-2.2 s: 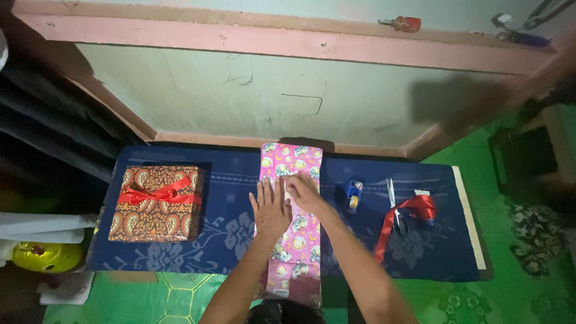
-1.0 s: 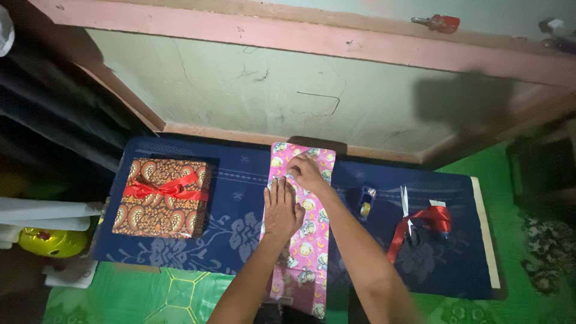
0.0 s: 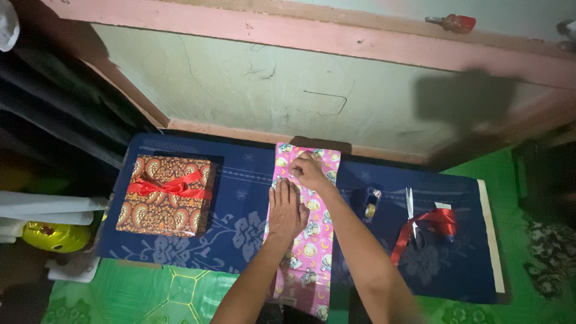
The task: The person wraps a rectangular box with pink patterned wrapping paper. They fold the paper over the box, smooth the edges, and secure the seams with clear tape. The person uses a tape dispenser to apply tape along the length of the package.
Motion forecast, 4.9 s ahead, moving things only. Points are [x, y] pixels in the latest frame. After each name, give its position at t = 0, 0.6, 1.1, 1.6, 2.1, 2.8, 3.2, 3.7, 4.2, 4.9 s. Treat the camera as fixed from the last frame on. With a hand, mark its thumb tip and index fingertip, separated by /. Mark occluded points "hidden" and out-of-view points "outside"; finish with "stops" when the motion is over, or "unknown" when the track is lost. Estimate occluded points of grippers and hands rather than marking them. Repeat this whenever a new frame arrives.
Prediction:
left hand: [302, 208]/[290, 183] [303, 207]/[291, 183] [302, 207]/[292, 183] [304, 207]/[293, 183] [311, 216]/[299, 192] [326, 243]/[309, 217] stops
right hand: [291, 173]/[292, 170] [289, 174]/[292, 171] [291, 174]/[290, 164] [291, 172]/[299, 158] [341, 175]/[346, 176] [372, 215]/[378, 215] [368, 220]/[371, 221] [366, 219]/[368, 219] [364, 214]/[366, 214] [363, 217]/[362, 217]

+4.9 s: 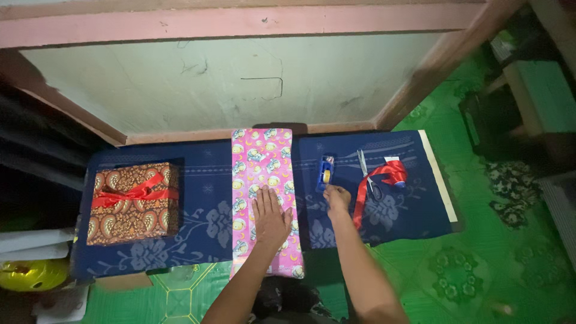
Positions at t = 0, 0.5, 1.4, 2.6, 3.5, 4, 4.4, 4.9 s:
left hand: [289, 209]/[269, 190] [290, 210]/[276, 189] [319, 203]/[327, 183] [287, 192]/[268, 175] [277, 198]/[256, 182] stops
right hand: [327, 185]/[328, 186] [326, 188]/[326, 190] [327, 188]/[325, 190] [302, 178]/[303, 177] [251, 170]/[252, 170] [253, 169]/[252, 170] [248, 173]/[250, 170] [246, 172]/[248, 162]

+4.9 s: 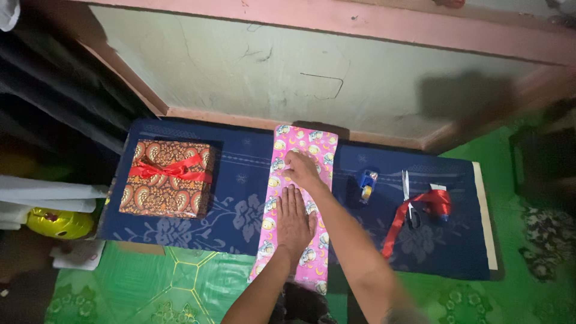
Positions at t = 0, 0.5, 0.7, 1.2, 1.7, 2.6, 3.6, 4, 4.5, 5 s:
left hand: [313, 211]/[295, 189] [313, 213]/[295, 190] [313, 213]/[295, 190] [313, 222]/[293, 197] [303, 234]/[287, 209] [290, 266]/[270, 239] [278, 262]/[278, 240] [280, 264]/[281, 242] [284, 263]/[281, 243] [286, 260]/[281, 244]
right hand: [283, 173]/[288, 163] [282, 168]/[291, 165] [292, 170]/[296, 168] [306, 199]/[308, 183] [298, 213]/[303, 192] [287, 240]/[296, 216] [284, 270]/[283, 248] [290, 269]/[288, 250] [346, 224]/[349, 216] [366, 201]/[366, 198]

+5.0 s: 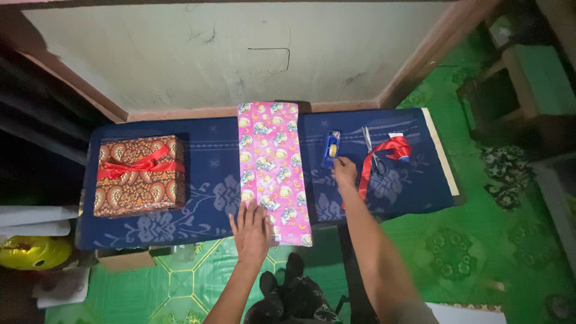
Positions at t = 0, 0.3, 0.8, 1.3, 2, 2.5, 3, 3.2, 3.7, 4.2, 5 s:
left hand: [268, 220]/[260, 207] [267, 219]/[261, 208] [268, 220]/[260, 207] [268, 221]/[261, 208] [267, 221]/[261, 208] [267, 220]/[260, 208] [265, 218]/[258, 208] [264, 218]/[255, 208] [262, 220]/[254, 211] [261, 224]/[254, 224] [259, 221]/[256, 225]
right hand: [335, 160]/[335, 158] [334, 158]/[335, 157] [333, 156]/[335, 157] [332, 161]/[333, 162] [330, 163]/[329, 165] [325, 166]/[324, 166] [297, 170]/[295, 169] [282, 180]/[283, 179] [266, 203]/[266, 201] [264, 210]/[263, 207] [261, 206]/[259, 204]

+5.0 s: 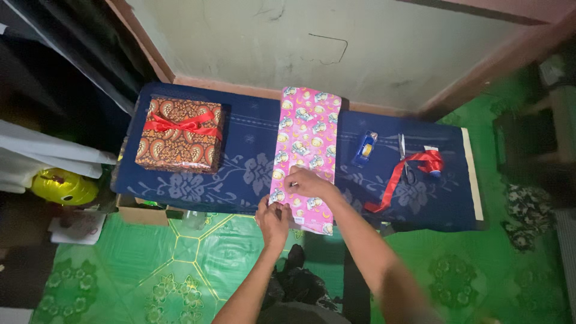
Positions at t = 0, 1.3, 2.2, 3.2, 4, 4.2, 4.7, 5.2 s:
left hand: [286, 207]/[282, 210] [287, 207]/[282, 206] [289, 207]/[280, 205] [317, 206]/[301, 184] [339, 198]/[335, 167] stops
right hand: [291, 193]/[290, 190] [286, 194]/[287, 190] [309, 166]/[313, 168] [368, 165]/[367, 166] [364, 160]/[368, 162] [364, 160]/[366, 163] [362, 162]/[362, 164] [361, 166]/[360, 167]

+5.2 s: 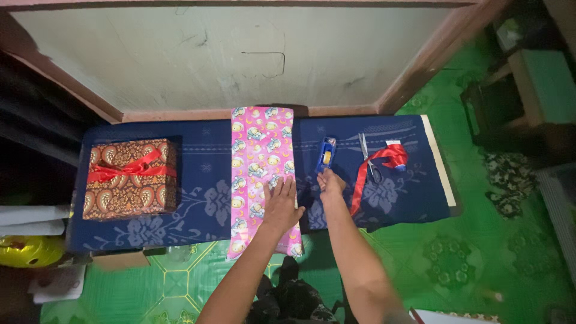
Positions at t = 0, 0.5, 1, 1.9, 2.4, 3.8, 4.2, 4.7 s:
left hand: [303, 210]/[292, 181] [303, 210]/[292, 181] [304, 210]/[293, 181] [301, 218]/[287, 193] [284, 220]/[259, 199] [277, 226]/[252, 205] stops
right hand: [326, 168]/[326, 170] [324, 168]/[323, 169] [323, 171]/[320, 171] [313, 170]/[312, 170] [280, 172]/[281, 169] [245, 188]/[245, 185] stops

